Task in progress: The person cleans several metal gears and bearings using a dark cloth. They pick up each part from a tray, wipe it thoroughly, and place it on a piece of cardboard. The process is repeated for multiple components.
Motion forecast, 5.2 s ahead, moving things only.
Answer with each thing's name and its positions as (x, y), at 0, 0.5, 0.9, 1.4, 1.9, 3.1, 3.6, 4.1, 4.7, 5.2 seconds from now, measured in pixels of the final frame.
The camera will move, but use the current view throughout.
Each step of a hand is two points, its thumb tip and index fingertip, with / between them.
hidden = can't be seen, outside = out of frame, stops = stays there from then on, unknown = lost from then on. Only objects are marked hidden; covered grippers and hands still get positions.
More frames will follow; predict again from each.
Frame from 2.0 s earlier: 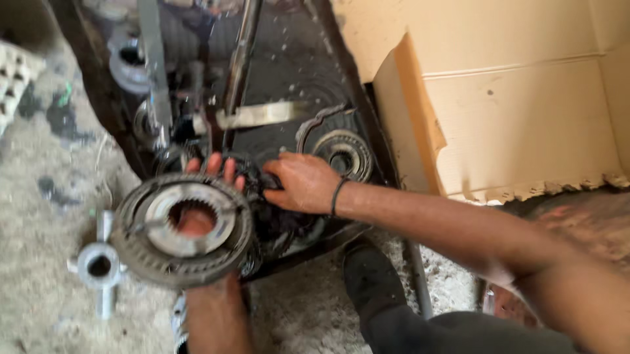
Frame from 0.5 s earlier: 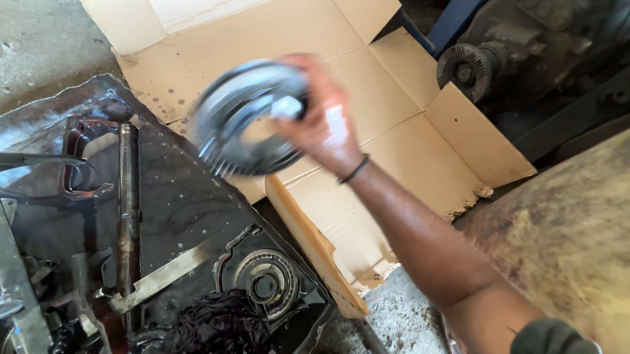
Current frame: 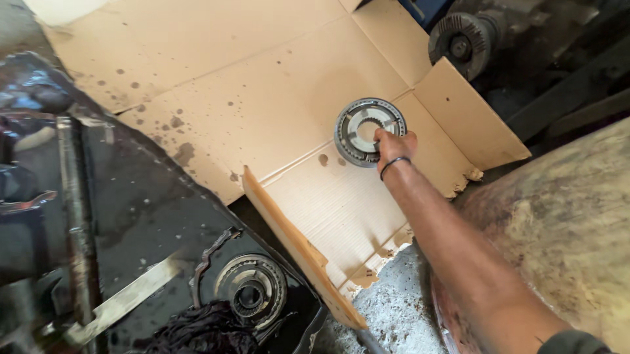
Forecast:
dark cloth: (202, 332) (202, 332) (202, 332) (202, 332) (195, 339) (173, 278) (184, 280) (179, 281) (149, 189) (163, 177)
right hand: (375, 131)/(387, 130) (413, 101)/(420, 99) (364, 74)/(351, 81) outside outside (189, 316)/(146, 300) (187, 313)/(152, 310) (164, 299)/(138, 291) (134, 220)/(108, 194) (153, 214)/(145, 178)

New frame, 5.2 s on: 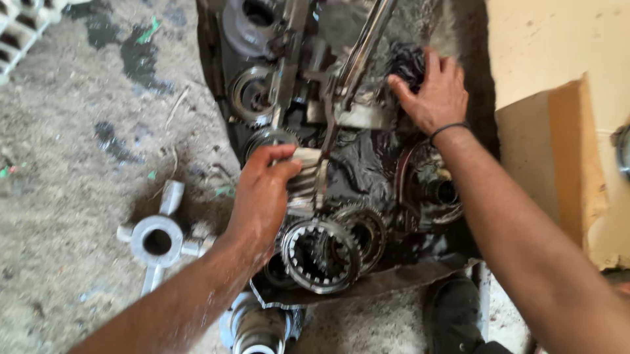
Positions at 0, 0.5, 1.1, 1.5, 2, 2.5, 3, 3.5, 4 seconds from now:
dark cloth: (408, 67) (449, 90) (385, 142) (367, 152) (333, 204) (365, 146) (360, 176) (381, 186) (325, 199)
small helical gear: (303, 182) (328, 177) (347, 182) (332, 144) (343, 136) (334, 148) (320, 149) (331, 160) (305, 179)
left hand: (295, 162)/(297, 151) (318, 164)/(316, 145) (345, 150)/(352, 145) (320, 120)/(335, 119) (333, 118)/(331, 100) (319, 138)/(329, 118) (288, 122)/(300, 102) (298, 120)/(320, 119) (306, 121)/(324, 145)
right hand: (396, 89)/(420, 56) (485, 68)/(448, 59) (353, 180)/(360, 120) (352, 127)/(367, 118) (360, 169)/(333, 171) (358, 170)/(376, 117) (372, 144)/(347, 141) (392, 153)/(372, 154) (330, 223)/(320, 198)

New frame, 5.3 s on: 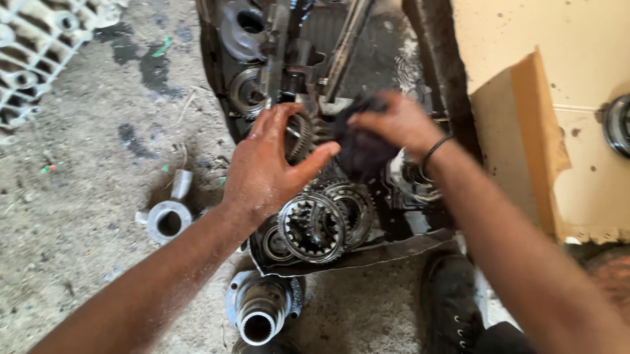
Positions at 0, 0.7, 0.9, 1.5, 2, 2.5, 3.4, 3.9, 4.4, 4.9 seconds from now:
dark cloth: (364, 140) (390, 77) (399, 83) (314, 163) (386, 132) (327, 176) (327, 176) (344, 149) (352, 138) (345, 135)
small helical gear: (305, 138) (311, 159) (312, 160) (308, 159) (305, 158) (302, 163) (299, 157) (269, 178) (257, 188) (265, 178)
left hand: (334, 150)/(294, 107) (330, 182)/(296, 128) (331, 182)/(300, 134) (308, 184)/(289, 130) (280, 142)/(267, 139) (260, 156)/(273, 148) (266, 156)/(257, 156) (238, 144)/(261, 139) (219, 153)/(263, 155) (233, 147)/(272, 149)
right hand: (359, 124)/(362, 113) (414, 53)/(405, 50) (436, 38)/(413, 47) (289, 132)/(286, 138) (376, 97)/(385, 98) (309, 142)/(309, 131) (308, 144)/(304, 146) (309, 158)/(302, 144) (366, 132)/(367, 110) (397, 76)/(383, 74)

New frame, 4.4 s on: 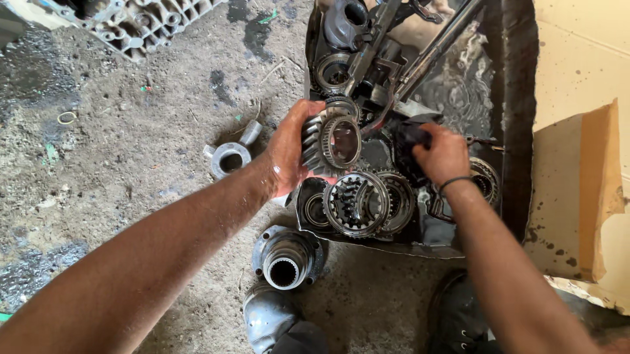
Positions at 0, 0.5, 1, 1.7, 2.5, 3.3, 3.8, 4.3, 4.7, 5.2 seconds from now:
dark cloth: (409, 143) (437, 102) (360, 142) (366, 128) (361, 152) (368, 151) (415, 151) (464, 111) (499, 77) (430, 126)
small helical gear: (332, 143) (337, 141) (345, 152) (349, 161) (340, 139) (346, 128) (382, 150) (354, 143) (355, 154) (351, 152)
left hand: (319, 101)/(345, 120) (326, 104)/(349, 122) (356, 109)/(375, 121) (344, 110)/(364, 126) (328, 107)/(349, 124) (332, 93)/(345, 114) (361, 97)/(368, 110) (357, 114)/(354, 137) (357, 127)/(357, 140) (352, 124)/(349, 141)
right hand: (419, 148)/(425, 130) (484, 78)/(473, 74) (365, 153)/(377, 122) (366, 147)/(375, 123) (370, 170)/(376, 135) (363, 159)/(366, 130) (417, 107)/(389, 115) (480, 73)/(473, 74) (523, 45)/(538, 33) (444, 137)/(445, 117)

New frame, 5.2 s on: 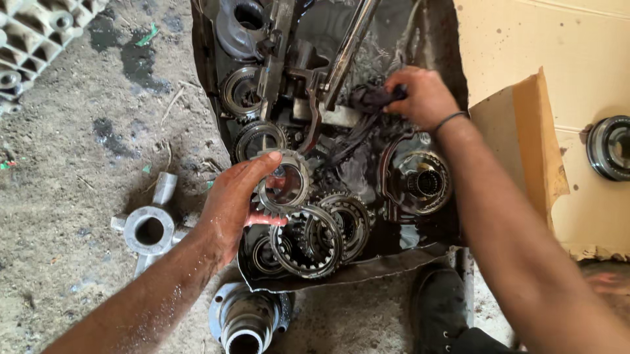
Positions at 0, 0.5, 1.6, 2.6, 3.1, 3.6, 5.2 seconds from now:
dark cloth: (369, 108) (406, 71) (392, 95) (334, 142) (351, 139) (368, 150) (368, 150)
small helical gear: (283, 182) (285, 176) (281, 169) (316, 179) (318, 172) (311, 172) (565, 180)
left hand: (272, 155)/(280, 162) (271, 148)/(284, 156) (243, 140)/(267, 144) (325, 161)/(335, 161) (295, 128)/(318, 130) (289, 135)/(309, 142) unknown
right hand: (388, 114)/(384, 90) (416, 52)/(422, 37) (391, 77)/(390, 61) (348, 182)/(343, 144) (324, 135)/(338, 126) (353, 147)/(356, 122) (559, 178)/(563, 175)

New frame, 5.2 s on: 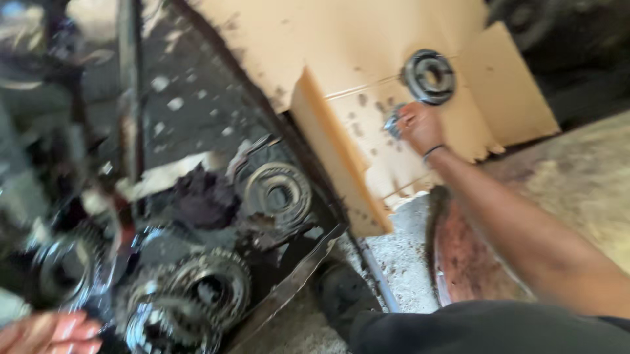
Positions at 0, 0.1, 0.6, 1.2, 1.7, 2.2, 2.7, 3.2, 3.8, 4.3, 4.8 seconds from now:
dark cloth: (205, 197) (205, 197) (191, 217) (164, 142) (167, 118) (180, 136) (201, 124) (209, 123) (127, 278) (100, 286) (138, 275)
small helical gear: (397, 122) (384, 132) (384, 132) (384, 132) (384, 132) (384, 132) hidden hidden hidden hidden hidden
toothed bearing ring: (172, 326) (172, 326) (172, 326) (172, 326) (170, 343) outside (140, 336) (139, 301) (138, 287) (140, 290) (133, 295)
right hand: (399, 119)/(400, 114) (389, 82)/(391, 82) (210, 222)/(175, 211) (165, 136)/(160, 120) (163, 145)/(146, 102) (182, 126)/(165, 103) (198, 113)/(193, 89) (203, 146)/(199, 118) (129, 272)/(116, 266) (104, 287)/(83, 274) (165, 267)/(150, 233)

